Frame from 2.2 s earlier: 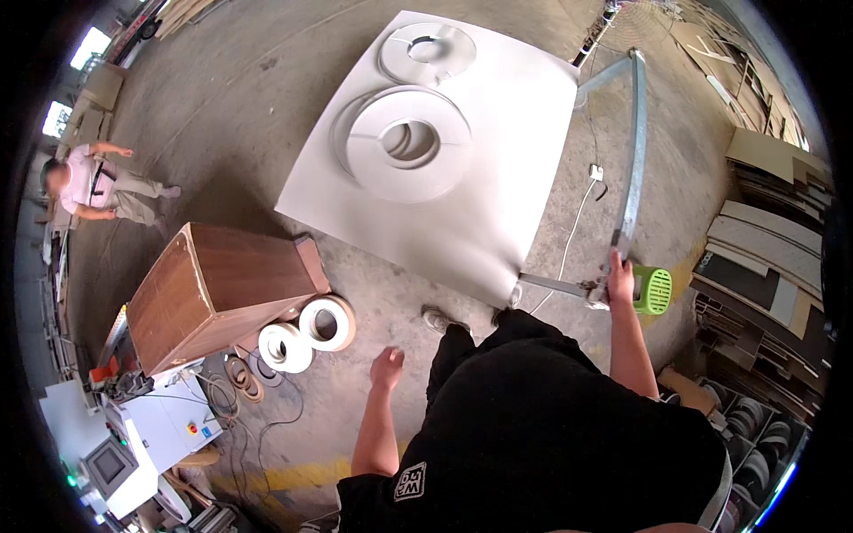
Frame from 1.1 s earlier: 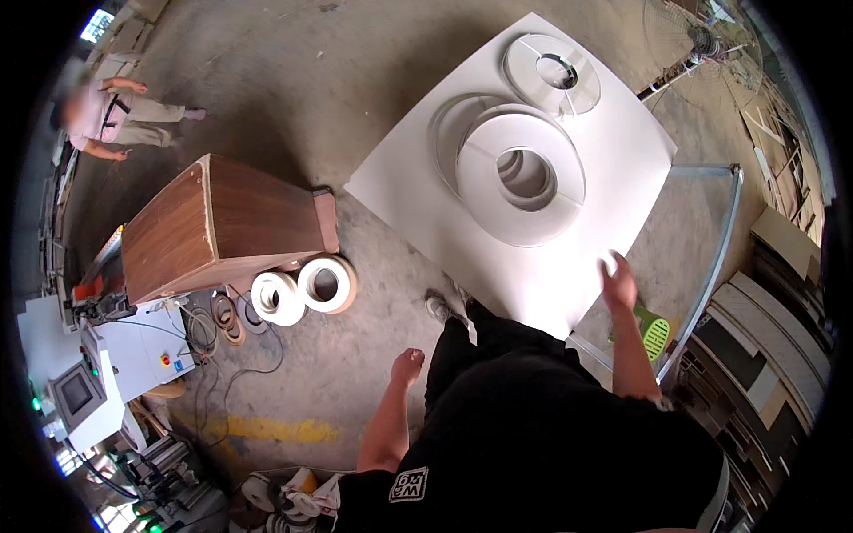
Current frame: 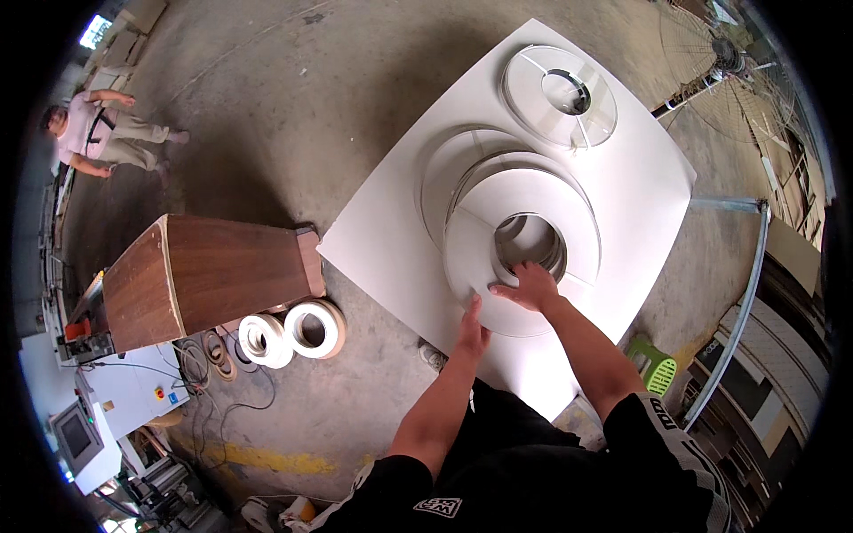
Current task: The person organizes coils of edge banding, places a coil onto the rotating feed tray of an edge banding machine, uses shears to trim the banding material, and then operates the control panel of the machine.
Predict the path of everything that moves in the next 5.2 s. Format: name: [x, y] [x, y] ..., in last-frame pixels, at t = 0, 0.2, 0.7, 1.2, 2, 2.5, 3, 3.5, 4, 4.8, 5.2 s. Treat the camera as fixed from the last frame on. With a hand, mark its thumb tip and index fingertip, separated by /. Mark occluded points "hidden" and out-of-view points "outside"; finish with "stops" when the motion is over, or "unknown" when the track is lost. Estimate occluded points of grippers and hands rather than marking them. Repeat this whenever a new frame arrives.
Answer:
stack of wide grey edge banding coils: [522, 248] [521, 251] [479, 304] [485, 340] [497, 396] [498, 395] [501, 394] [505, 388] [511, 372] [377, 465] [364, 503]
left hand: [474, 295]/[486, 292] [481, 302]/[487, 298] [432, 357]/[428, 344] [462, 421]/[433, 380] [484, 463]/[498, 432] [490, 465]/[503, 433] [507, 472]/[514, 438] [515, 458]/[509, 417] [489, 412]/[490, 401] [340, 514]/[351, 504] [329, 525]/[346, 522]
right hand: [494, 290]/[517, 268] [492, 295]/[514, 277] [437, 334]/[458, 323] [497, 362]/[449, 349] unknown

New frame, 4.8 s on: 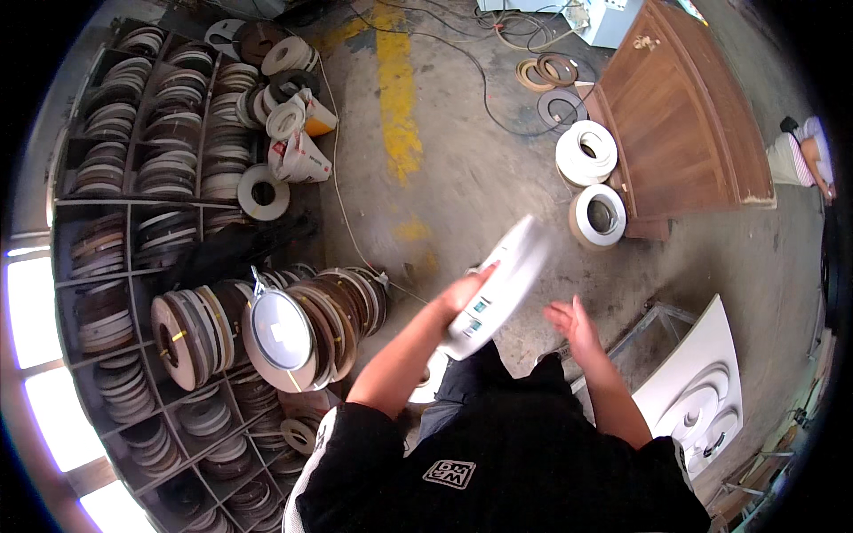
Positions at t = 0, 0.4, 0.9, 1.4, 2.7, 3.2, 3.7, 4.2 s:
stack of wide grey edge banding coils: [496, 286] [367, 221] [388, 196] stops
stack of wide grey edge banding coils: [692, 414] [692, 414] [692, 414] [692, 414] [685, 401] [680, 395] [717, 425] [708, 422]
left hand: [493, 267]/[507, 285] [375, 191]/[365, 209] [512, 300]/[509, 299] [513, 317]/[509, 318] [648, 366]/[637, 359] [670, 369]/[668, 354] [697, 424]/[716, 417] [677, 435]/[698, 424]
right hand: [576, 301]/[553, 305] [593, 371]/[581, 380] [570, 396]/[565, 401] [637, 404]/[643, 407] [669, 386]/[662, 396] [684, 368]/[664, 363] [698, 427]/[704, 409] unknown

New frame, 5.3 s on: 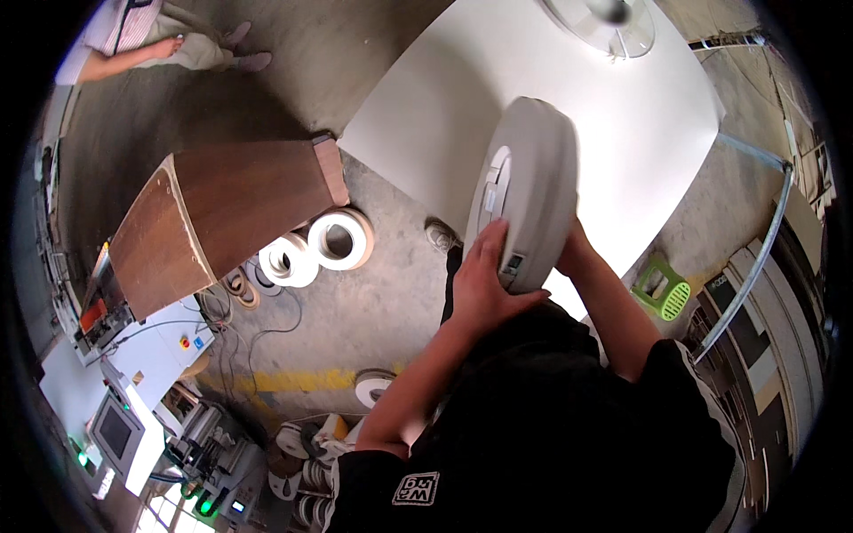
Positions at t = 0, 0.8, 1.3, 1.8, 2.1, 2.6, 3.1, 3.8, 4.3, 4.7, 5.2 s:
stack of wide grey edge banding coils: [522, 196] [504, 184] [506, 197] [498, 265] [438, 355] [379, 445] [370, 428] hidden hidden hidden hidden
left hand: [537, 291]/[498, 222] [488, 204]/[454, 181] [456, 197]/[495, 201] [474, 263]/[499, 263] [428, 356]/[447, 348] [364, 449]/[380, 444] [388, 379]/[388, 373] [384, 354]/[381, 355] [460, 213]/[453, 200] [575, 52]/[575, 23] [592, 48]/[580, 23]
right hand: [564, 191]/[528, 189] [505, 282]/[518, 216] [514, 303]/[523, 238] [521, 303]/[524, 274] [477, 357]/[481, 339] [469, 353]/[479, 344] [430, 387]/[437, 376] [537, 329]/[539, 326] [540, 293]/[539, 293] [522, 322]/[520, 324] [508, 330]/[505, 333]

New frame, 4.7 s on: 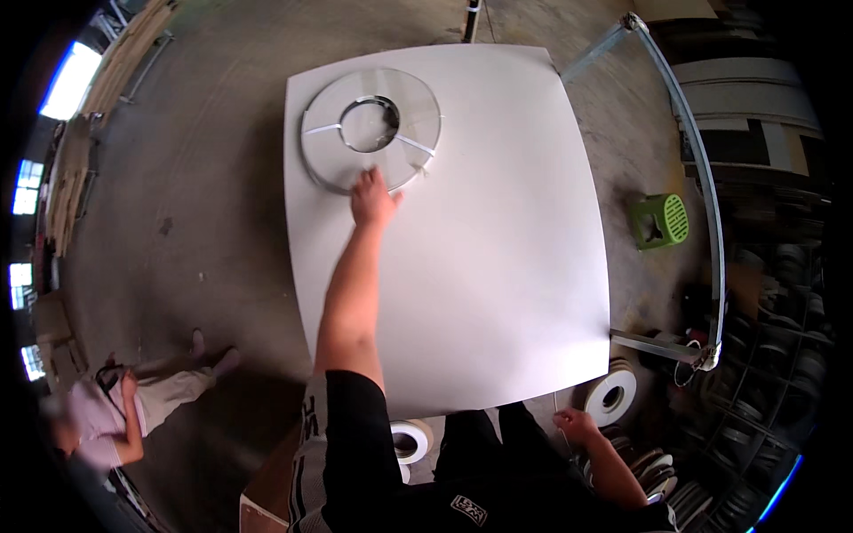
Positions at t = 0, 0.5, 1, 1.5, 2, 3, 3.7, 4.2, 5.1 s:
thin strapped edge banding coil: [371, 127] [374, 129] [419, 282] [440, 330] [437, 330] [447, 328] [439, 327] [465, 344] [457, 342]
clear plastic wrap: [407, 113] [406, 118] [461, 273] [474, 342] [492, 342] [504, 337] [481, 266] [541, 250] [572, 258]
left hand: [398, 194]/[372, 170] [405, 170]/[378, 155] [449, 317]/[436, 315] [465, 343]/[467, 348] [468, 370]/[459, 356] [477, 371]/[473, 356] [472, 371]/[469, 354] [477, 397]/[474, 378] [471, 392]/[471, 374]
right hand: [554, 420]/[558, 416] [547, 437]/[550, 435] [518, 374]/[521, 368] [461, 358]/[463, 345] [496, 344]/[513, 333] [509, 350]/[518, 346] [496, 246]/[500, 258] [531, 260]/[546, 242] [588, 235]/[576, 238]

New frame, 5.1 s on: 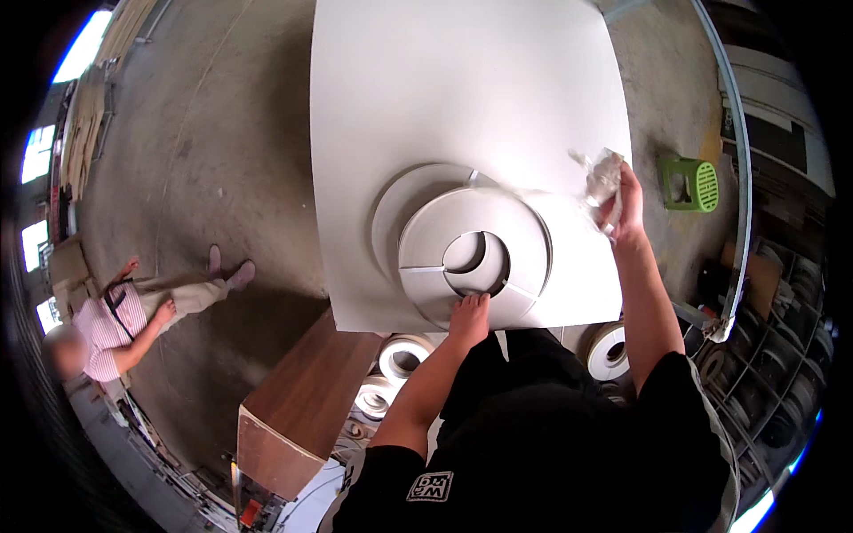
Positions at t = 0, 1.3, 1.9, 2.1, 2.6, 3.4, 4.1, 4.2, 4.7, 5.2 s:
thin strapped edge banding coil: [476, 260] [474, 259] [474, 259] [474, 259] [474, 259] [474, 259] [474, 259] [474, 259] [477, 259] [487, 288]
clear plastic wrap: [601, 183] [618, 290] [562, 318] [551, 334] [487, 350] [295, 367] [190, 362] [190, 362] hidden hidden
left hand: [484, 314]/[486, 295] [462, 219]/[467, 222] [550, 304]/[566, 298] [534, 318]/[547, 316] [476, 348]/[483, 327] [518, 374]/[529, 356] [267, 372]/[271, 357] [312, 348]/[314, 337] [441, 292]/[439, 287] [472, 328]/[479, 320]
right hand: [619, 162]/[606, 162] [647, 213]/[647, 228] [554, 313]/[566, 295] [543, 325]/[545, 307] [502, 432]/[481, 390] [500, 373]/[486, 340] [532, 329]/[537, 316] [528, 330]/[532, 320] [533, 352]/[538, 344] [477, 348]/[498, 292]

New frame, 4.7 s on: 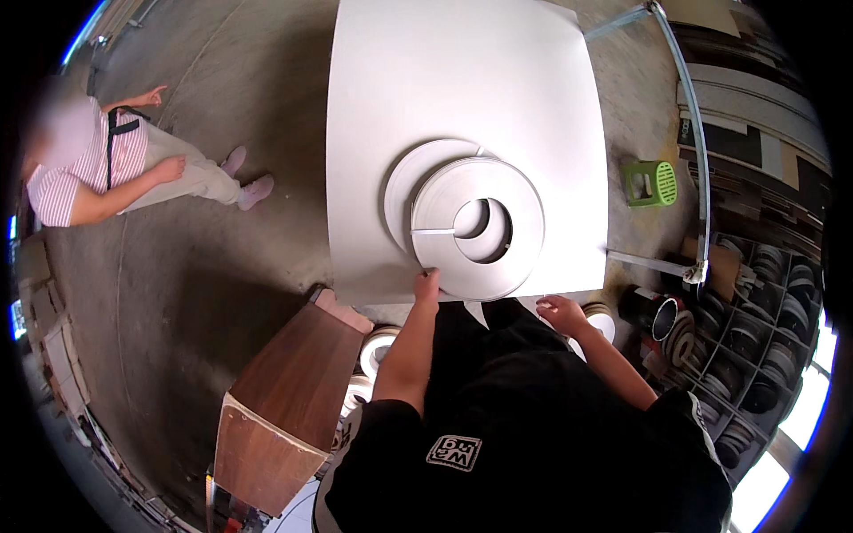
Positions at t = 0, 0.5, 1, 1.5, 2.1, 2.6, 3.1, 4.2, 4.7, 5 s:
thin strapped edge banding coil: [480, 228] [521, 220] [564, 174] [563, 160] [557, 152] [556, 148] [558, 148] [564, 154] [559, 161] [557, 163]
thin strapped edge banding coil: [446, 197] [446, 197] [446, 197] [455, 207] [478, 251] [434, 223] [398, 220] [405, 218] [393, 235] [427, 237]
left hand: [439, 268]/[434, 266] [496, 273]/[499, 269] [513, 283]/[509, 264] [446, 263]/[460, 235] [502, 311]/[502, 262] [436, 247]/[420, 214] [369, 254]/[352, 233] [360, 288]/[345, 291] [351, 247]/[334, 235] [379, 268]/[369, 252]
right hand: [539, 311]/[540, 305] [495, 300]/[514, 243] [598, 185]/[609, 174] [598, 156]/[608, 153] [577, 127]/[588, 128] [577, 117]/[586, 122] [575, 115]/[582, 121] [577, 128]/[584, 133] [578, 145]/[587, 145] [580, 148]/[590, 149]

